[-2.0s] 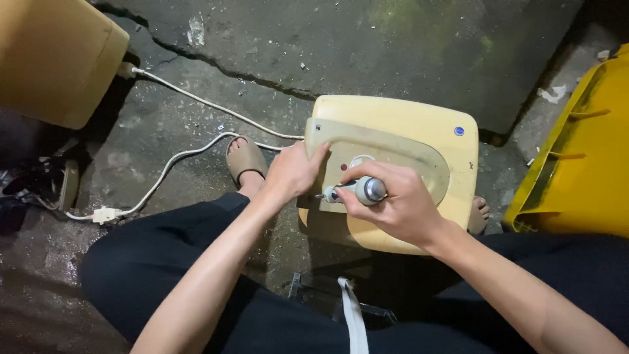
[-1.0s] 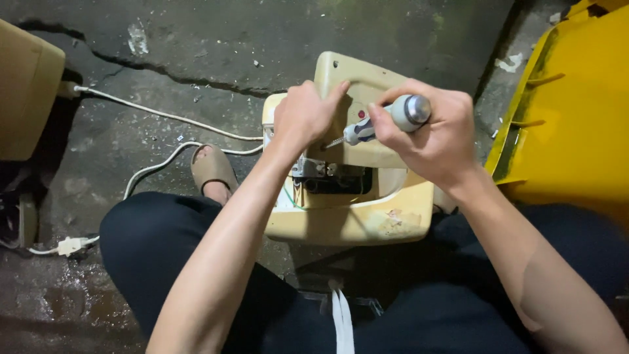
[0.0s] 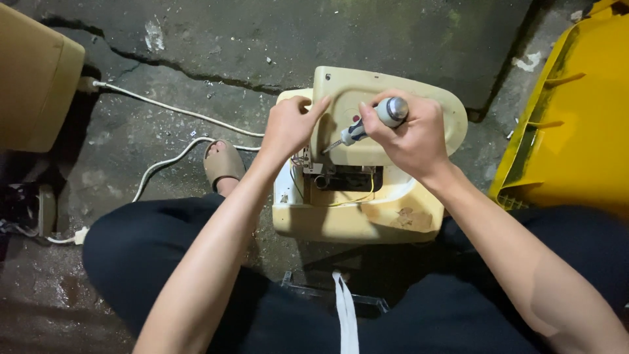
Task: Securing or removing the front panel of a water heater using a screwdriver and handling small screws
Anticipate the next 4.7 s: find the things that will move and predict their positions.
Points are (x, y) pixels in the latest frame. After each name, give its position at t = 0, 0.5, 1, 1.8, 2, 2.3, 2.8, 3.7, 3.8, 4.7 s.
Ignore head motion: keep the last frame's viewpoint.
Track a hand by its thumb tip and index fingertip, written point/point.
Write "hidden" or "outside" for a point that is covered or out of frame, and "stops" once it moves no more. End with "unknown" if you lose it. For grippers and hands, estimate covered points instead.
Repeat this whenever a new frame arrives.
left hand: (335, 97)/(312, 105) (304, 206)/(312, 201) (335, 195)/(336, 195) (335, 195)/(339, 194) (335, 201)/(342, 193) (361, 217)/(345, 191) (363, 216)/(348, 191) (391, 219)/(389, 180) (386, 204)/(389, 177) (341, 204)/(340, 199)
right hand: (359, 105)/(363, 116) (363, 115)/(367, 122) (358, 114)/(365, 122) (354, 122)/(362, 125) (353, 122)/(361, 127) (353, 123)/(359, 126) (351, 126)/(359, 124) (352, 124)/(360, 128) (353, 125)/(362, 127) (347, 129)/(355, 129)

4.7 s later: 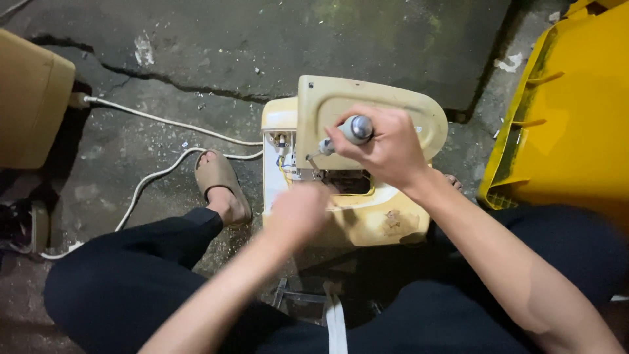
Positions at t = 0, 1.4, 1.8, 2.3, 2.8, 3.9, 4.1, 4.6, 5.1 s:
grey and blue screwdriver: (342, 138) (281, 218) (293, 197) (292, 187) (302, 185) (272, 242) (264, 226) (286, 191) (305, 169)
beige water heater front panel: (370, 125) (331, 175) (328, 169) (327, 171) (326, 170) (333, 168) stops
left hand: (330, 208)/(329, 203) (275, 191)/(260, 184) (277, 176)/(263, 173) stops
right hand: (327, 135)/(335, 135) (259, 231)/(266, 217) (278, 205)/(282, 196) (277, 184)/(280, 178) (290, 180)/(294, 175) (270, 230)/(270, 221) (265, 221)/(267, 214) (257, 211)/(266, 200) (274, 186)/(289, 191)

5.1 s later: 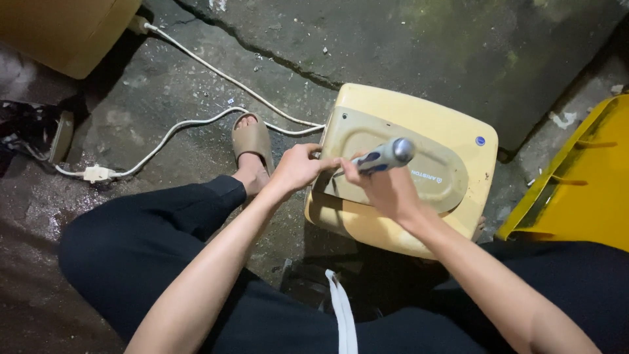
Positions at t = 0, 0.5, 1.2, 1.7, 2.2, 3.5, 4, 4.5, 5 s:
grey and blue screwdriver: (375, 159) (445, 144) (393, 176) (381, 179) (387, 177) (519, 170) (513, 148) (607, 143) (628, 159)
beige water heater front panel: (393, 163) (395, 150) (402, 149) (404, 150) (405, 151) (393, 166) (392, 168) (388, 171) (380, 171)
left hand: (337, 158)/(321, 149) (349, 156)/(335, 159) (360, 157)/(332, 149) (360, 159)/(333, 148) (356, 160)/(340, 156) (355, 185)/(333, 150) (392, 210)/(423, 163) (423, 220)/(450, 181) (339, 159)/(318, 150)
right hand: (342, 166)/(349, 176) (394, 148)/(396, 166) (354, 173)/(364, 182) (343, 176)/(355, 185) (348, 172)/(359, 185) (460, 151)/(451, 172) (455, 130)/(450, 152) (548, 114)/(522, 132) (571, 128)/(544, 155)

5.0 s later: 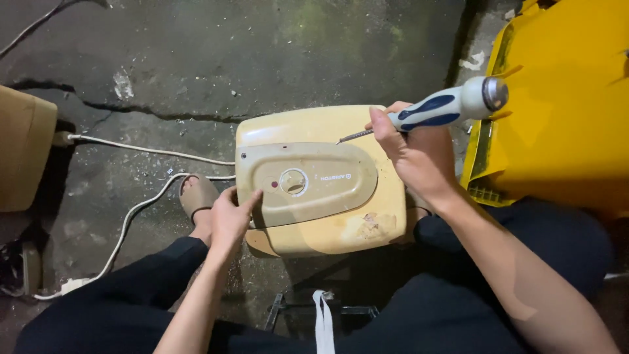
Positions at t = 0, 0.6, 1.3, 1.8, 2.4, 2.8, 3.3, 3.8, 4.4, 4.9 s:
grey and blue screwdriver: (428, 112) (437, 95) (441, 102) (401, 120) (323, 156) (280, 191) (275, 196) (273, 203) (257, 206) (250, 198)
beige water heater front panel: (306, 183) (300, 181) (306, 181) (309, 180) (309, 178) (310, 177) (311, 176) (310, 176) (289, 185) (289, 185)
left hand: (260, 190)/(243, 188) (261, 184)/(239, 180) (268, 187)/(250, 177) (268, 190)/(250, 182) (255, 182)/(249, 185) (255, 182)/(246, 180) (257, 181)/(249, 179) (256, 182)/(248, 181) (225, 157)/(227, 157) (237, 213)/(229, 190)
right hand: (372, 106)/(373, 133) (376, 89)/(375, 114) (380, 95)/(377, 119) (347, 123)/(354, 139) (281, 165)/(301, 180) (249, 202)/(269, 211) (246, 206)/(270, 216) (245, 216)/(268, 218) (235, 222)/(261, 220) (266, 209)/(268, 218)

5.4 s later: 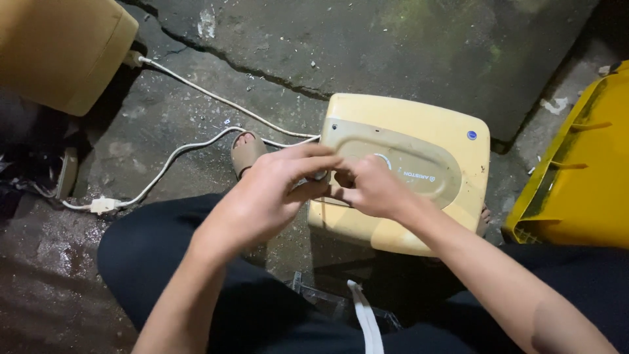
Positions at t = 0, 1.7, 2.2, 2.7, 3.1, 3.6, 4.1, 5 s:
right hand: (329, 190)/(332, 181) (315, 185)/(320, 162) (316, 190)/(320, 168) (317, 190)/(320, 166) (316, 195)/(322, 176) (315, 193)/(317, 169) (314, 193)/(315, 171) (317, 186)/(327, 172)

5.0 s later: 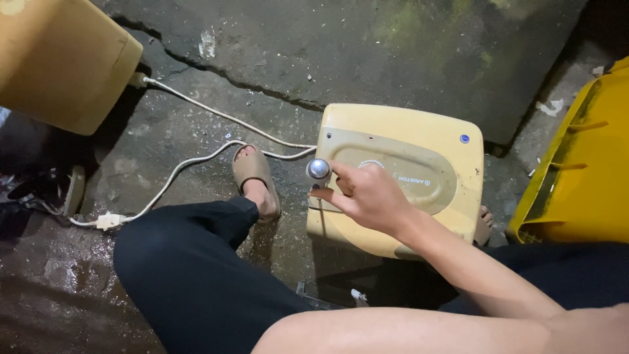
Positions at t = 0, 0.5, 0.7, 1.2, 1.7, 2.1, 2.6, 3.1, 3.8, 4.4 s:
grey and blue screwdriver: (319, 172) (321, 172) (322, 173) (329, 189) (321, 189) (336, 190) (319, 175) (321, 174) (325, 166) (322, 168)
left hand: outside (371, 171)/(375, 167) (332, 172)/(323, 159) (330, 203)/(354, 180) (315, 190)/(348, 179) (322, 192)/(347, 163) (312, 181)/(336, 163) (317, 178)/(337, 159) (330, 174)/(328, 155) (328, 176)/(337, 158)
right hand: (316, 191)/(325, 178) (328, 185)/(338, 182) (316, 196)/(336, 196) (320, 198)/(338, 201) (326, 195)/(316, 187) (320, 200)/(331, 186) (323, 193)/(332, 191) (321, 190)/(340, 188) (323, 191)/(331, 186) (327, 190)/(323, 167)

